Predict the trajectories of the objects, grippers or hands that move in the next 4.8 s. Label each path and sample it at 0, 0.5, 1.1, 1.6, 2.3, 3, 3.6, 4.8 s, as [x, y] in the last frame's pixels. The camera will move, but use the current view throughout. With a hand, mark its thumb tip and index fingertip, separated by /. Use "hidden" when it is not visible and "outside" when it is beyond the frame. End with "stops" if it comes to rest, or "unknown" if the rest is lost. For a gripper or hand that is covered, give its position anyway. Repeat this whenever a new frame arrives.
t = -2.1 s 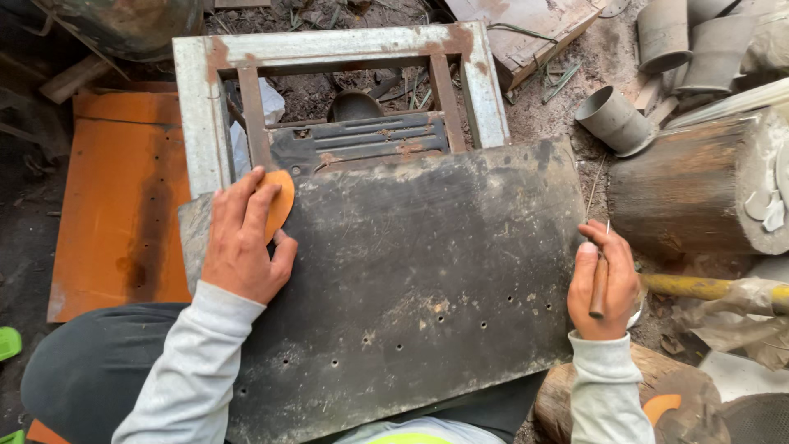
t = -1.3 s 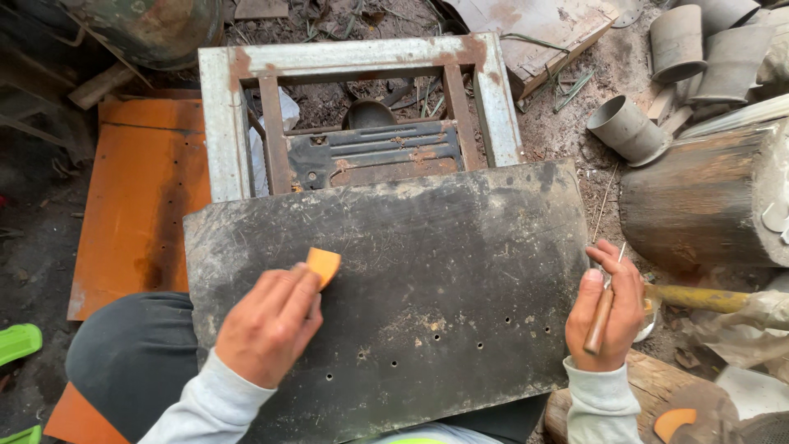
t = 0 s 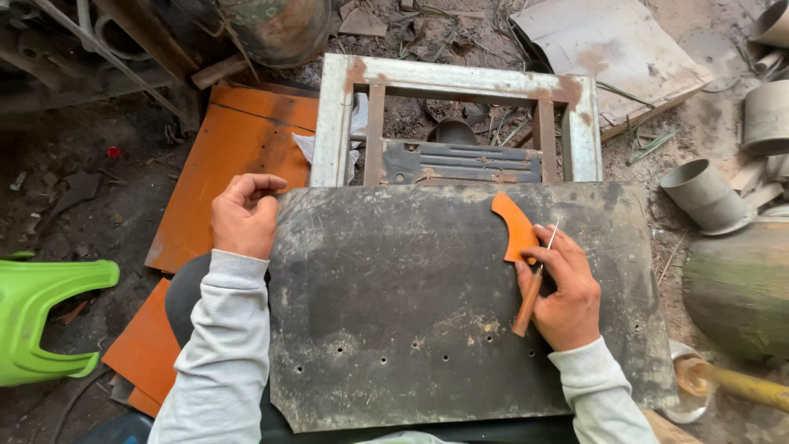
dark metal sheet with holes: [466, 302] [452, 303] [455, 294] [448, 292] stops
curved orange template: [518, 227] [504, 228] [497, 222] [494, 219] stops
wooden-handled scribing tool: [533, 286] [517, 278] [504, 267] [502, 265] [499, 265] [500, 267] [501, 264] [500, 260]
left hand: [270, 196]/[280, 184] [416, 198]/[433, 185] [467, 187]/[481, 182] [473, 192]/[484, 181] [474, 191]/[483, 181] [475, 191]/[486, 178] [476, 189]/[486, 179] [472, 185]/[483, 175]
right hand: [519, 264]/[529, 251] [502, 268]/[514, 241] [490, 258]/[498, 227] [484, 258]/[492, 229] stops

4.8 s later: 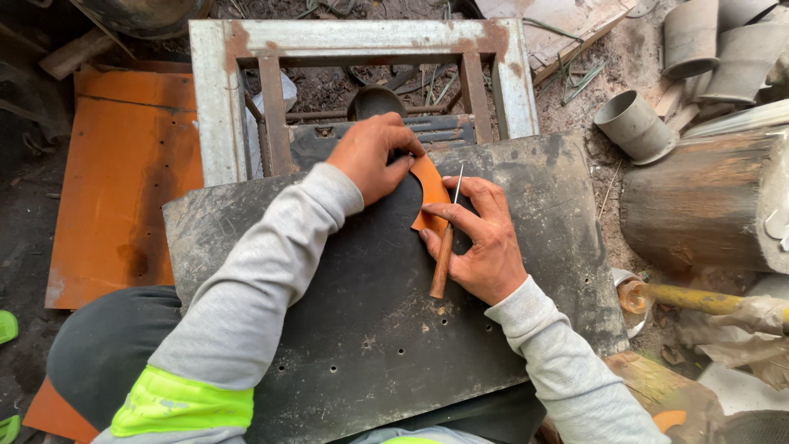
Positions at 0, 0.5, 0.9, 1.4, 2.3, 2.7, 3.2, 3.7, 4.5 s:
dark metal sheet with holes: [396, 285] [396, 285] [396, 285] [396, 285] [396, 285] [396, 285] [386, 260] [372, 294] [372, 312]
curved orange template: [433, 192] [433, 194] [433, 193] [434, 194] [428, 198] [429, 197] [431, 194] [415, 220] [407, 229]
wooden-handled scribing tool: [446, 238] [506, 212] [488, 169] [486, 173] [487, 258] [518, 207] [556, 159] [550, 195] [450, 271]
left hand: [408, 159]/[419, 146] [419, 221]/[424, 184] [421, 227]/[423, 180] [423, 230]/[424, 180] [422, 233]/[419, 186] [420, 234]/[422, 186] [423, 231]/[422, 182] [404, 260]/[407, 210] [361, 238]/[391, 210]
right hand: [426, 238]/[428, 209] [472, 191]/[459, 175] [455, 158]/[448, 157] [452, 157]/[444, 155] [465, 228]/[461, 221] [492, 175]/[479, 168] [547, 138]/[542, 126] [538, 173]/[539, 146] [417, 278]/[416, 240]

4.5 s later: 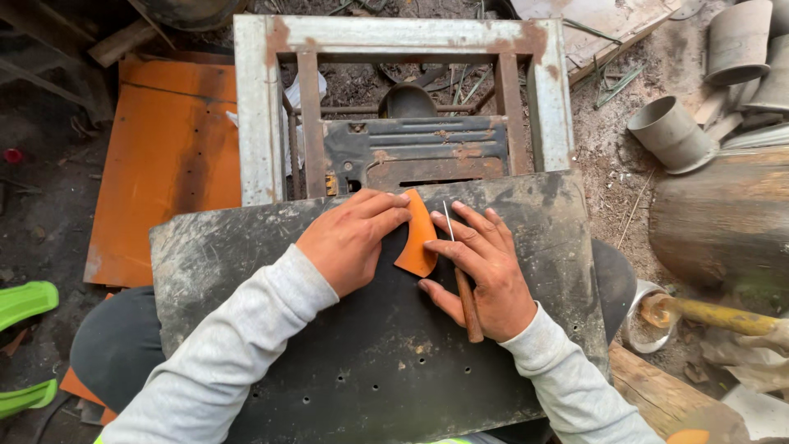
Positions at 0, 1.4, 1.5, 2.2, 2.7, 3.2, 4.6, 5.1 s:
wooden-handled scribing tool: [462, 279] [462, 281] [462, 281] [460, 279] [462, 277] [477, 221] [479, 314] [507, 328]
left hand: [374, 238]/[405, 212] [363, 221]/[386, 173] [365, 221]/[388, 177] [383, 245]/[403, 223] [410, 266]/[415, 222] [414, 273]/[412, 223] [417, 270]/[413, 216] [416, 270]/[422, 220]
right hand: [427, 283]/[429, 245] [425, 281]/[426, 251] [425, 281]/[426, 251] [424, 280]/[426, 249] [427, 277]/[428, 245] [454, 207]/[444, 196] [460, 283]/[453, 274] [492, 303]/[465, 294]

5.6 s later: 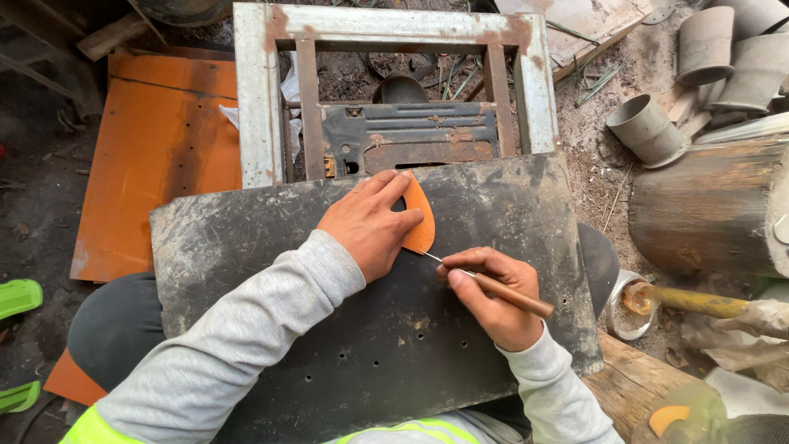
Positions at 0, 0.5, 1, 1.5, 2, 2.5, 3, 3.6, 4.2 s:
curved orange template: [419, 213] [419, 212] [418, 212] [416, 212] [419, 213] [418, 212] [417, 211] [417, 200] [420, 195]
wooden-handled scribing tool: [489, 285] [461, 269] [457, 265] [455, 265] [475, 294] [454, 287] [552, 267] [480, 170] [526, 207]
left hand: [399, 233]/[410, 218] [396, 232]/[414, 212] [382, 226]/[414, 207] [394, 231]/[412, 211] [399, 237]/[412, 215] [399, 239]/[414, 215] [393, 235]/[411, 209] [425, 241]/[424, 222] [425, 239]/[426, 221]
right hand: [460, 272]/[449, 266] [433, 261]/[443, 241] [426, 255]/[438, 243] [424, 255]/[436, 242] [447, 273]/[441, 262] [425, 267]/[423, 257] [513, 241]/[501, 236] [448, 162]/[435, 159] [491, 181]/[477, 167]

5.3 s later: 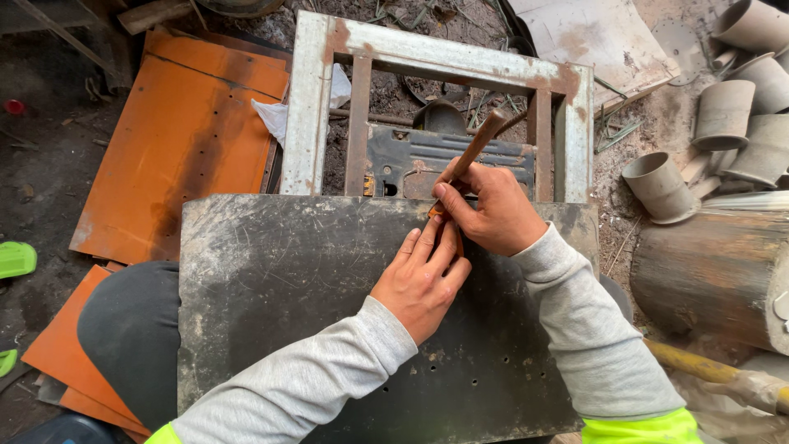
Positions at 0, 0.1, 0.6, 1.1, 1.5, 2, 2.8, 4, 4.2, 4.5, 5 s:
curved orange template: [446, 227] [447, 227] [444, 224] [446, 227] [449, 245] stops
wooden-handled scribing tool: [466, 160] [469, 158] [459, 153] [568, 165] [548, 193] [485, 312] [490, 312] [471, 217] [468, 218] [468, 214] [467, 207]
left hand: [448, 276]/[454, 258] [447, 277]/[454, 257] [449, 276]/[454, 257] [447, 273]/[453, 254] [438, 281]/[447, 252] [438, 282]/[445, 218] [434, 287]/[435, 209] [433, 286]/[432, 203] stops
right hand: [439, 189]/[441, 189] [440, 188]/[443, 189] [435, 188]/[438, 186] [509, 182]/[506, 179] [496, 196]/[490, 195] [465, 281]/[465, 268] [463, 287]/[467, 260] [449, 238]/[450, 233] [445, 240]/[443, 234] [443, 238]/[441, 229] [442, 234]/[442, 220]

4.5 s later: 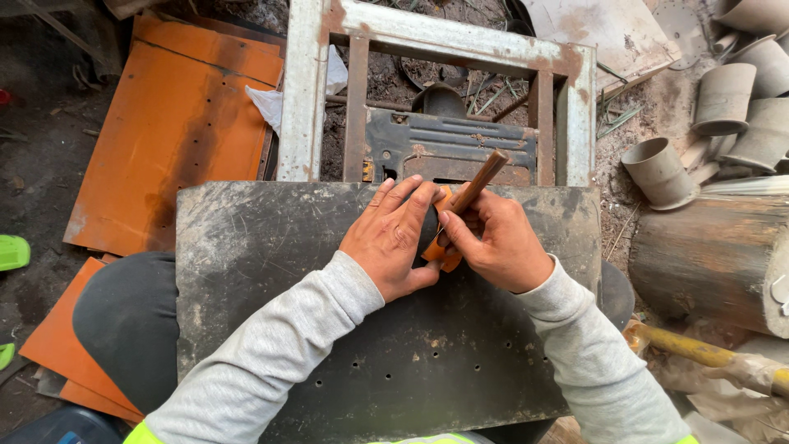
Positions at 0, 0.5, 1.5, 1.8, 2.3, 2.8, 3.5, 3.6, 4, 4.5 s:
dark metal sheet with holes: [390, 310] [390, 310] [395, 319] [397, 316] [404, 294] [390, 308] [389, 305] [396, 304] [425, 311] [440, 315]
curved orange template: [446, 229] [446, 230] [416, 262] [314, 268] [299, 267] [299, 265] [306, 261] [321, 267] [412, 288] [484, 285]
wooden-handled scribing tool: [470, 194] [468, 186] [609, 290] [628, 303] [630, 317] [632, 282] [636, 235] [613, 268] [594, 321] [572, 314]
left hand: [433, 268]/[433, 183] [436, 268]/[432, 181] [403, 296]/[416, 234] [311, 298]/[306, 249] [303, 288]/[269, 244] [311, 292]/[279, 241] [324, 297]/[296, 236] [336, 301]/[319, 239] [411, 320]/[419, 280] [462, 271]/[486, 268]
right hand: [444, 219]/[442, 210] [444, 213]/[443, 200] [590, 267]/[582, 254] [611, 284]/[607, 270] [609, 296]/[609, 286] [440, 326]/[428, 291] [621, 214]/[620, 193] [604, 246]/[604, 228] [577, 300]/[575, 282] [540, 299]/[552, 278]

